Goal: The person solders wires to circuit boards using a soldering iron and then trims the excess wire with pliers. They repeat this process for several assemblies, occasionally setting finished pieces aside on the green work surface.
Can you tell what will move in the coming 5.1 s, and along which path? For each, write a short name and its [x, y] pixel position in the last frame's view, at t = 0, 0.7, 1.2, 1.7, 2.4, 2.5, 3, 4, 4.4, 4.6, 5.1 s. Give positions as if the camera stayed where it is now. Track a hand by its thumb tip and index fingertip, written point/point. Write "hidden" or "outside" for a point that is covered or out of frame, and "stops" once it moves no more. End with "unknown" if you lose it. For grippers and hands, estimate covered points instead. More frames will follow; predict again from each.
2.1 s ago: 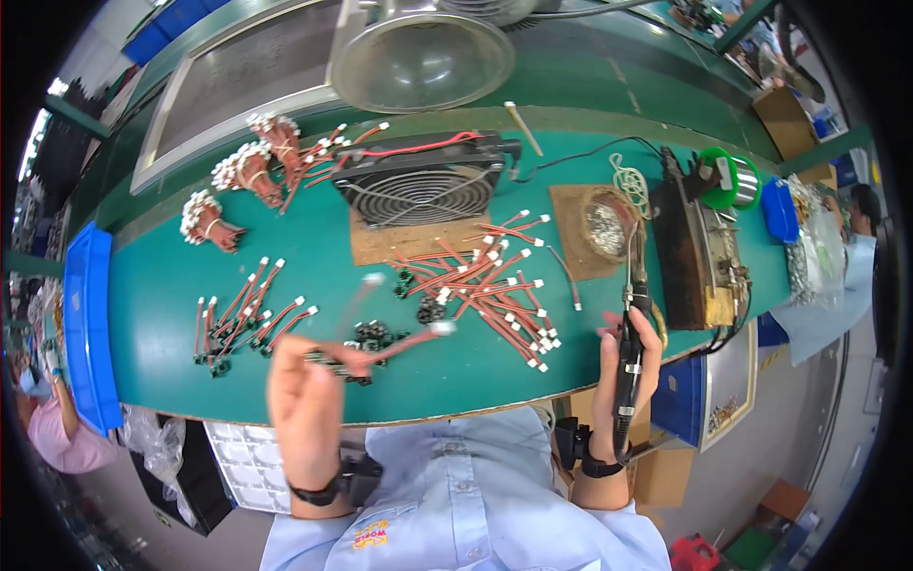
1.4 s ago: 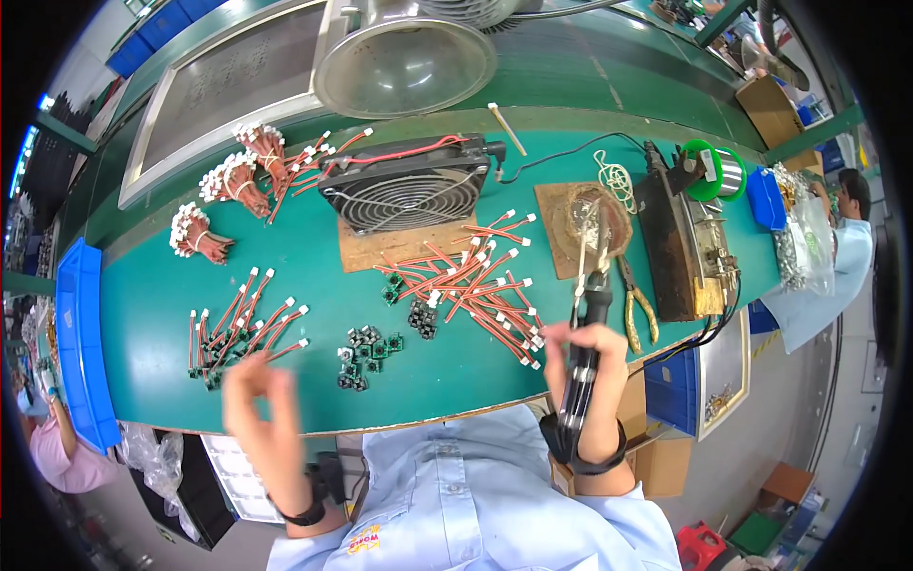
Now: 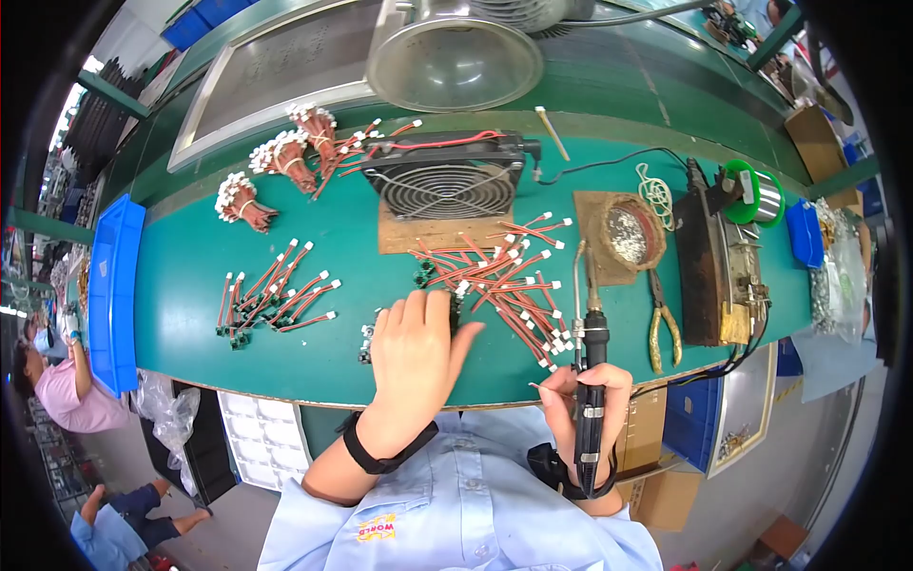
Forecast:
black soldering iron with solder feed tube: [593, 343] [576, 343] [549, 342] [529, 349] [518, 351] [519, 351] [520, 347] [523, 344] [546, 338] [556, 333] [600, 341]
small green circuit board: hidden [421, 331] [456, 397] [449, 404] [449, 407] [449, 407] [454, 405] [460, 409] [473, 400] [477, 400] [446, 376]
red and black wire with white connector: [539, 387] [523, 393] [487, 404] [476, 416] [472, 416] [472, 416] [477, 414] [485, 414] [505, 398] [509, 397] [498, 361]
left hand: [458, 325]/[447, 308] [430, 354]/[442, 328] [448, 393]/[456, 368] [436, 398]/[455, 381] [434, 400]/[454, 387] [434, 401]/[455, 387] [440, 400]/[460, 385] [447, 408]/[459, 390] [459, 408]/[469, 387] [460, 409]/[466, 391] [441, 370]/[443, 368]
right hand: [539, 395]/[582, 377] [524, 396]/[569, 373] [497, 405]/[542, 379] [473, 417]/[514, 397] [461, 420]/[507, 401] [462, 420]/[509, 401] [464, 417]/[514, 393] [474, 418]/[517, 390] [485, 408]/[522, 376] [486, 414]/[535, 377] [518, 425]/[587, 362]

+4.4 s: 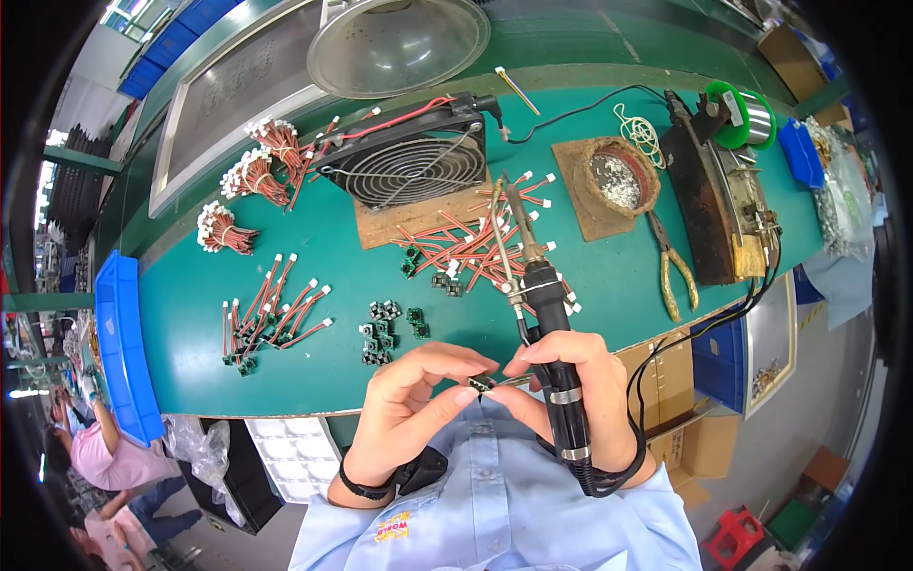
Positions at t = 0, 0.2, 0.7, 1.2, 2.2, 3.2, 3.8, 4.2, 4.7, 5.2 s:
black soldering iron with solder feed tube: [548, 305] [558, 299] [607, 300] [554, 406] [541, 404] [537, 407] [653, 357] [620, 279] [536, 244] [599, 272]
small green circuit board: [482, 384] [487, 383] [449, 364] [435, 325] [439, 324] [435, 320] [439, 334] [382, 346] [378, 353] [467, 362]
red and black wire with white connector: [514, 378] [520, 375] [503, 339] [472, 285] [477, 285] [469, 279] [495, 300] [427, 303] [421, 310] [498, 356]
left hand: [470, 395]/[475, 371] [471, 396]/[474, 376] [442, 358]/[444, 357] [423, 323]/[423, 327] [434, 327]/[429, 327] [425, 326]/[427, 321] [415, 326]/[421, 330] [360, 346]/[362, 346] [360, 352]/[360, 354] [470, 364]/[469, 344]
right hand: [496, 391]/[528, 352] [499, 397]/[542, 351] [533, 404]/[597, 325] [540, 455]/[563, 416] [533, 439]/[538, 413] [531, 443]/[536, 415] [600, 418]/[662, 377] [589, 304]/[603, 282] [526, 279]/[518, 253] [546, 313]/[582, 291]

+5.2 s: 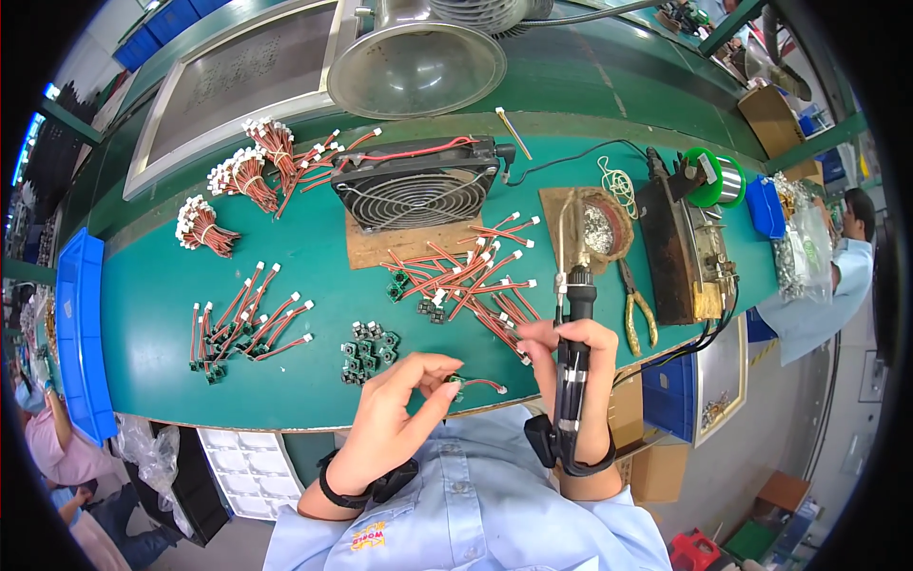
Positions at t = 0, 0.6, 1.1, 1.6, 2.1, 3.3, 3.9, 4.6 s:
black soldering iron with solder feed tube: [579, 310] [547, 335] [504, 345] [498, 350] [500, 348] [495, 350] [520, 341] [646, 354]
small green circuit board: [451, 385] [457, 396] [445, 402] [443, 403] [446, 403] [448, 406] [458, 405] [430, 381]
red and black wire with white connector: [481, 381] [489, 371] [466, 391] [461, 393] [464, 394] [459, 405] [477, 401] [468, 348]
red and black wire with white connector: [531, 347] [498, 398] [458, 423] [456, 425] [461, 424] [464, 426] [494, 415] [496, 387]
left hand: [454, 387]/[454, 368] [450, 408]/[449, 378] [423, 390]/[444, 378] [428, 390]/[443, 380] [432, 392]/[451, 379] [432, 397]/[449, 385] [447, 406]/[452, 383] [418, 369]/[427, 361]
right hand: [527, 343]/[564, 326] [499, 404]/[540, 363] [463, 424]/[491, 389] [463, 427]/[486, 394] [461, 424]/[494, 390] [461, 428]/[491, 391] [486, 420]/[504, 381] [618, 461]/[656, 362]

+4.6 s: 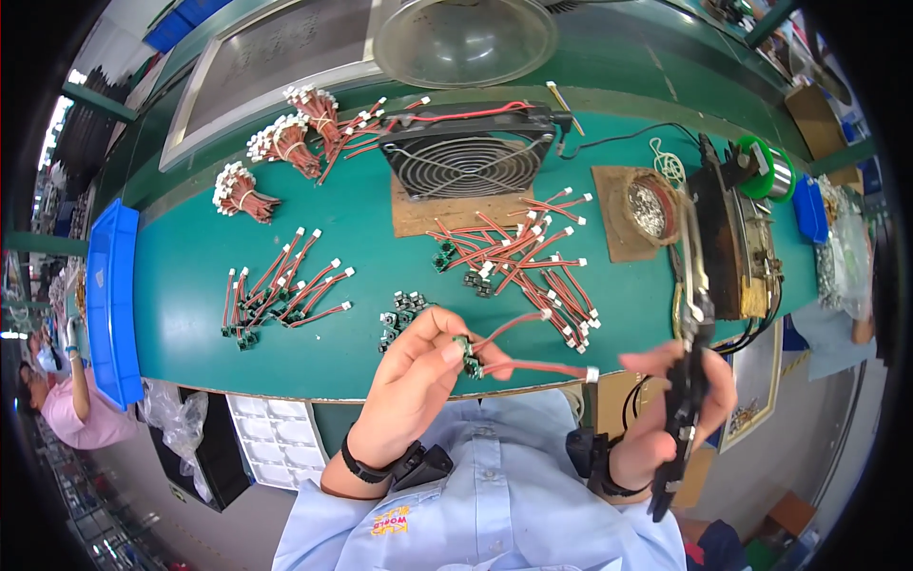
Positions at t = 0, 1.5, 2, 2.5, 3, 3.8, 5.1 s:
black soldering iron with solder feed tube: [693, 343] [553, 411] [553, 416] [554, 421] [651, 364] hidden [656, 355]
small green circuit board: [468, 357] [464, 320] [459, 320] [457, 321] [448, 322] [453, 322] [450, 342]
red and black wire with white connector: [511, 324] [467, 293] [463, 290] [461, 290] [462, 284] [465, 284] [484, 300]
red and black wire with white connector: [536, 367] [508, 295] [506, 294] [504, 297] [511, 296] [512, 298] [523, 338]
left hand: [457, 343]/[467, 336] [455, 320]/[446, 312] [452, 321]/[446, 311] [450, 321]/[445, 313] [443, 320]/[451, 314] [439, 318]/[445, 309] [432, 329]/[444, 323]
right hand: [655, 456]/[701, 353] [542, 453]/[561, 419] [539, 455]/[561, 422] [540, 468]/[563, 427] [623, 407]/[657, 368] unknown

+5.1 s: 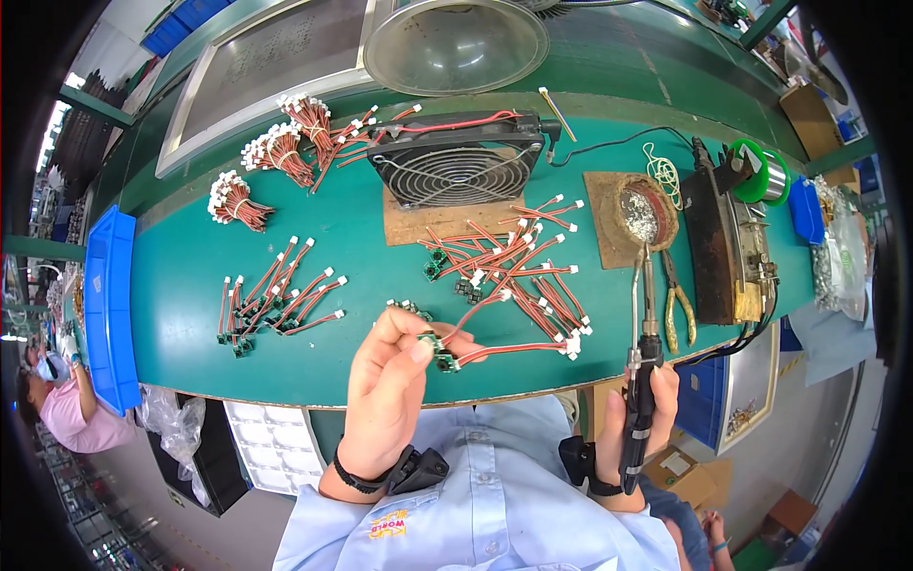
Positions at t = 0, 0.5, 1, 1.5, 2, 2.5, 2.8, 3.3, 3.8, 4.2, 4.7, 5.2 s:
black soldering iron with solder feed tube: [646, 363] [611, 291] [612, 276] [524, 357] [515, 358] [562, 364] [573, 359] [614, 344] [537, 341] [533, 330] [548, 315] [548, 307]
small green circuit board: [439, 353] [269, 345] [281, 340] [281, 340] [281, 340] [281, 340] [281, 340] [281, 340] hidden hidden hidden hidden
small green circuit board: hidden hidden hidden hidden hidden hidden hidden [407, 358] [422, 363] [433, 372] [417, 363] [369, 342]
red and black wire with white connector: [472, 311] [298, 319] hidden hidden hidden hidden hidden hidden hidden hidden hidden hidden
red and black wire with white connector: [511, 348] [310, 327] hidden hidden hidden hidden hidden hidden hidden hidden hidden hidden
red and black wire with white connector: hidden hidden [576, 282] [493, 377] [504, 391] [516, 405] [520, 399] [558, 379] [502, 382] [498, 387] hidden hidden
left hand: [420, 341]/[433, 334] [263, 342]/[266, 339] [280, 348]/[272, 334] [477, 369]/[478, 380] [486, 399]/[484, 397] [493, 416]/[497, 407] [497, 403]/[493, 391] [424, 368]/[401, 344] [417, 376]/[420, 354] [432, 376]/[426, 352] [415, 355]/[407, 356] [374, 344]/[353, 334]
right hand: [612, 396]/[653, 368] [580, 323]/[589, 298] [589, 306]/[598, 287] [524, 393]/[515, 382] [511, 409]/[505, 388] [524, 416]/[531, 397] [531, 402]/[551, 390] [560, 384]/[595, 372] [506, 397]/[537, 372] [501, 396]/[526, 368] [521, 362]/[551, 350] [526, 364]/[543, 347]

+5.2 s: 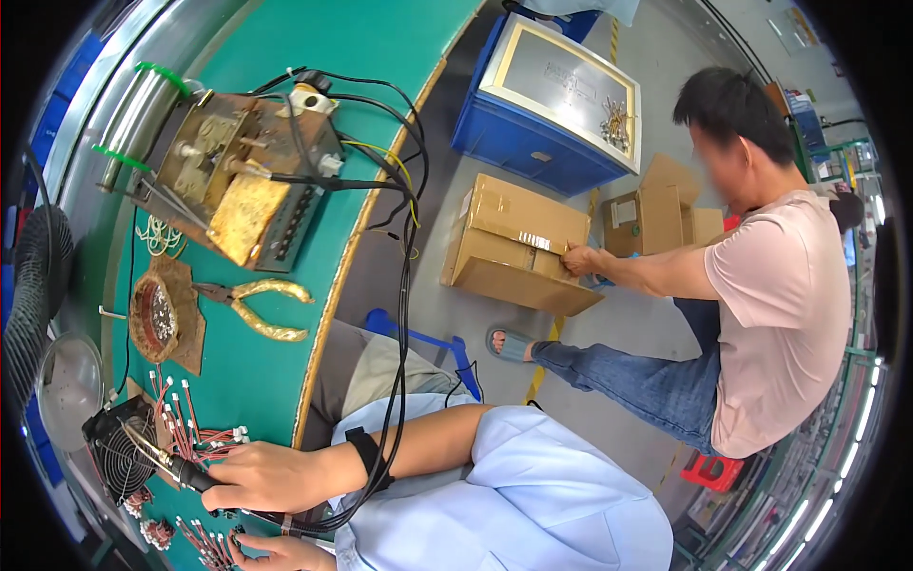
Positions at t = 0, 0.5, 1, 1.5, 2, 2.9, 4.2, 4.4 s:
black soldering iron with solder feed tube: [193, 477] [192, 501] [191, 499] [193, 497] [197, 491] [231, 478] [227, 489] [227, 488]
small green circuit board: [237, 534] hidden hidden hidden hidden [265, 521] [271, 534] [272, 534]
red and black wire with white connector: hidden hidden hidden hidden hidden [242, 517] [263, 539] [263, 539]
left hand: [236, 535]/[230, 539] [231, 540]/[222, 542] [231, 532]/[223, 539] [237, 527]/[228, 533] [234, 538]/[231, 537] [265, 529]/[251, 520] [266, 539]/[262, 519] [267, 539]/[263, 520]
right hand: [236, 505]/[218, 497] [237, 520]/[219, 511] [238, 527]/[228, 516] [241, 520]/[231, 510] [244, 519]/[227, 511] [265, 525]/[240, 508] [274, 537]/[241, 519] [275, 538]/[241, 521]

